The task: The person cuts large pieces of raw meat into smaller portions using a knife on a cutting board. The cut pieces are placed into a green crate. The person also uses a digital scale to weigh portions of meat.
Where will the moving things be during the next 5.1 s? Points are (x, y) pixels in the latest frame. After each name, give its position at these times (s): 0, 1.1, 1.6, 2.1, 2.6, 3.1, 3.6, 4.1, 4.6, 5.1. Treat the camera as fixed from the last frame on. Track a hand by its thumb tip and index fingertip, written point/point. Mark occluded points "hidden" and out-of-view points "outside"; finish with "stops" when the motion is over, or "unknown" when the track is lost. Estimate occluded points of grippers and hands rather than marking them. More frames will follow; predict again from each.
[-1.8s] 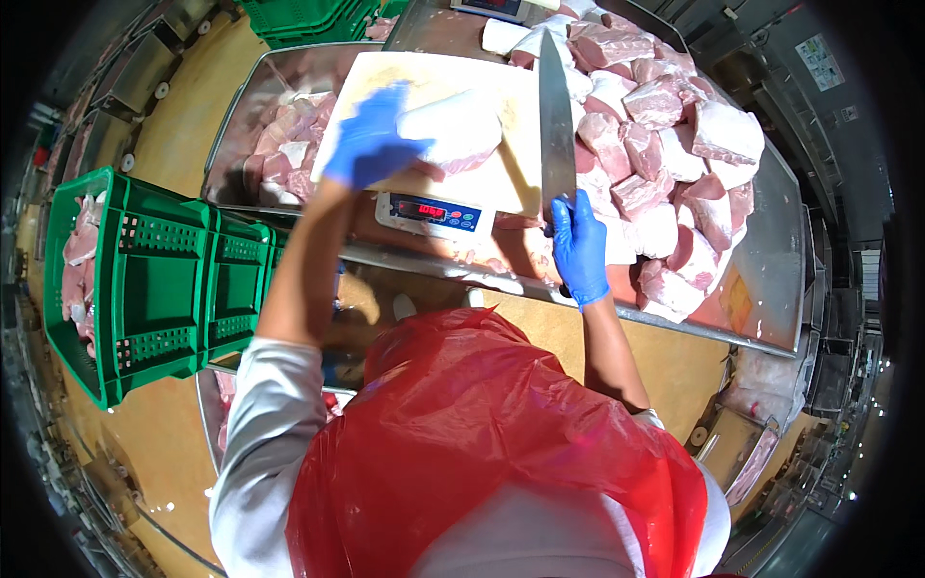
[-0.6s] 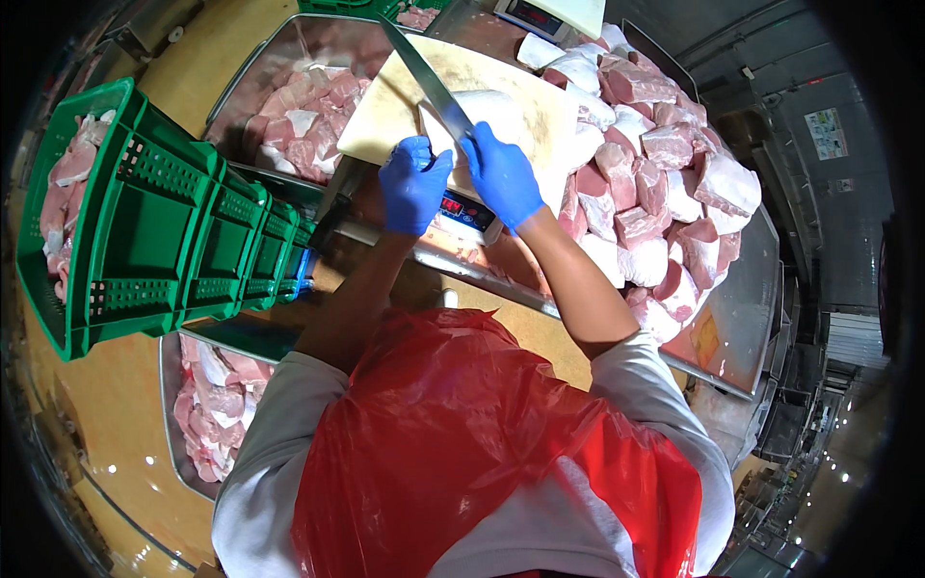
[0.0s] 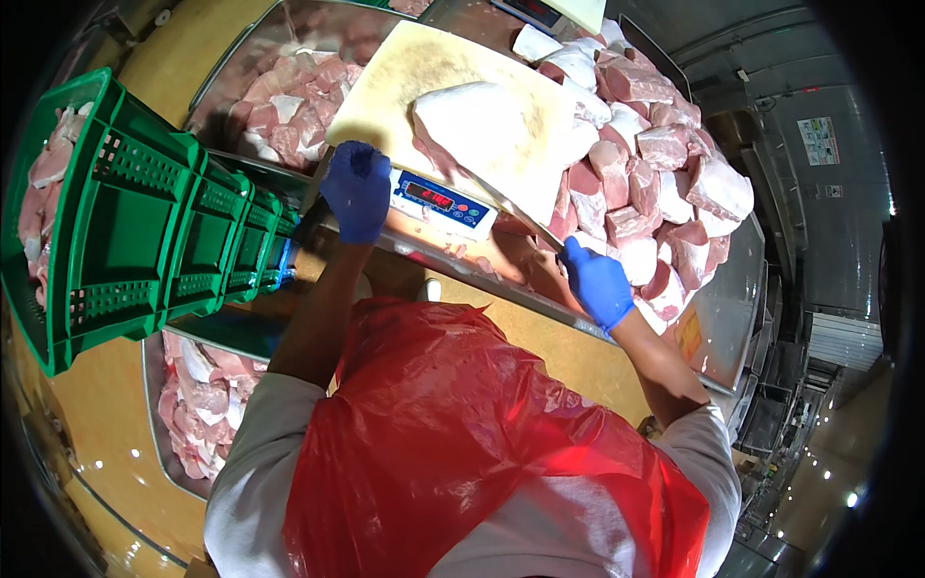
large kitchen knife: (517, 214) (514, 214) (494, 208) (570, 188) (491, 152) (442, 138) (492, 143) (467, 211) (470, 139) (518, 255)
narrow pork trimming: (400, 155) (397, 165) (346, 153) hidden hidden hidden hidden hidden hidden hidden
broad pink pork slice: hidden hidden hidden hidden hidden hidden hidden (418, 142) (425, 185) (402, 181)
left hand: (388, 154)/(378, 147) (381, 176)/(377, 180) (323, 167)/(318, 164) unknown
right hand: (564, 259)/(569, 248) (542, 271)/(550, 261) (532, 256)/(534, 238) (553, 223)/(554, 219) (478, 200)/(487, 205) (455, 201)/(463, 199) (479, 209)/(492, 207) (493, 266)/(498, 251) (458, 197)/(468, 192) (550, 302)/(555, 293)

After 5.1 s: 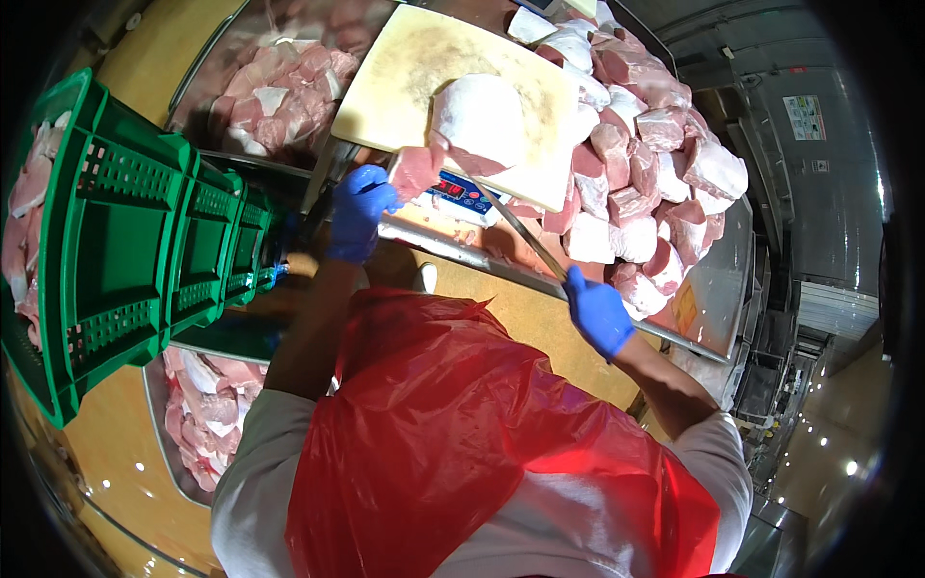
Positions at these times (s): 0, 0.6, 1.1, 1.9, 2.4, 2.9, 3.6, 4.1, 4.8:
large kitchen knife: (530, 240) (489, 204) (600, 203) (536, 162) (460, 116) (532, 180) (553, 223) (583, 178) (577, 17)
rounded pork chunk with white fat cap: (478, 123) (478, 123) (478, 123) (480, 115) (481, 116) (478, 116) (485, 118) (485, 118) (406, 29)
broad pink pork slice: (415, 171) (387, 170) hidden hidden hidden hidden hidden hidden hidden
small pink pork slice: hidden hidden hidden hidden hidden (442, 135) (415, 173) hidden hidden
left hand: (393, 195)/(387, 202) (360, 190)/(353, 188) unknown
right hand: (564, 285)/(568, 276) (526, 250)/(528, 238) (582, 244)/(581, 240) (530, 215)/(535, 211) (489, 171)/(497, 161) (543, 237)/(552, 231) (592, 262)/(594, 248) (572, 199)/(561, 190) outside

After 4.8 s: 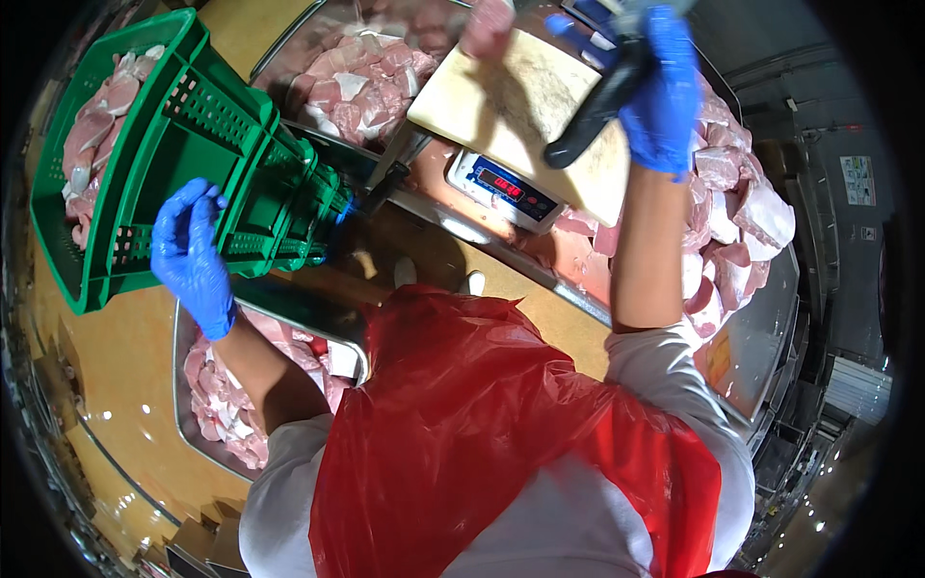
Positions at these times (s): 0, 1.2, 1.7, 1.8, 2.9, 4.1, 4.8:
large kitchen knife: (636, 36) (611, 405) (655, 354) (657, 348) (642, 162) (583, 137) (622, 193)
blocky pork chunk with white fat cap: (765, 215) (760, 211) (665, 144) (653, 133) (568, 121) stops
small fatty pork trimming: hidden hidden hidden hidden hidden (541, 160) (65, 173)
left hand: (206, 200)/(200, 183) (757, 220)/(775, 192) (654, 135)/(648, 130) (642, 124)/(634, 117) (536, 128)/(547, 74) (543, 162)/(544, 152) (77, 169)/(80, 150)
right hand: (665, 22)/(624, 5) (595, 411)/(594, 405) (638, 366)/(635, 359) (642, 361)/(639, 353) (630, 210)/(635, 207) (596, 189)/(604, 186) (608, 246)/(618, 233)

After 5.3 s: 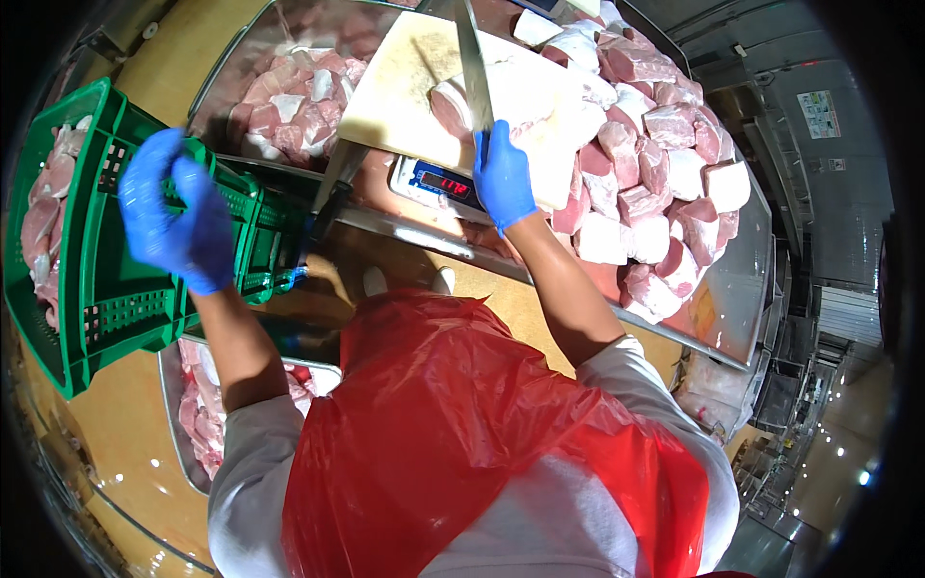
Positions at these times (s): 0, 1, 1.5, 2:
large kitchen knife: (478, 94) (460, 72) (534, 195) (576, 172)
small pork trimming: hidden (443, 122) (360, 167) (32, 261)
left hand: (173, 151)/(173, 131) (449, 134)/(443, 135) (347, 173)/(345, 167) (26, 273)/(17, 274)
right hand: (478, 140)/(491, 137) (465, 121)/(480, 117) (560, 257)/(569, 246) (561, 209)/(563, 207)

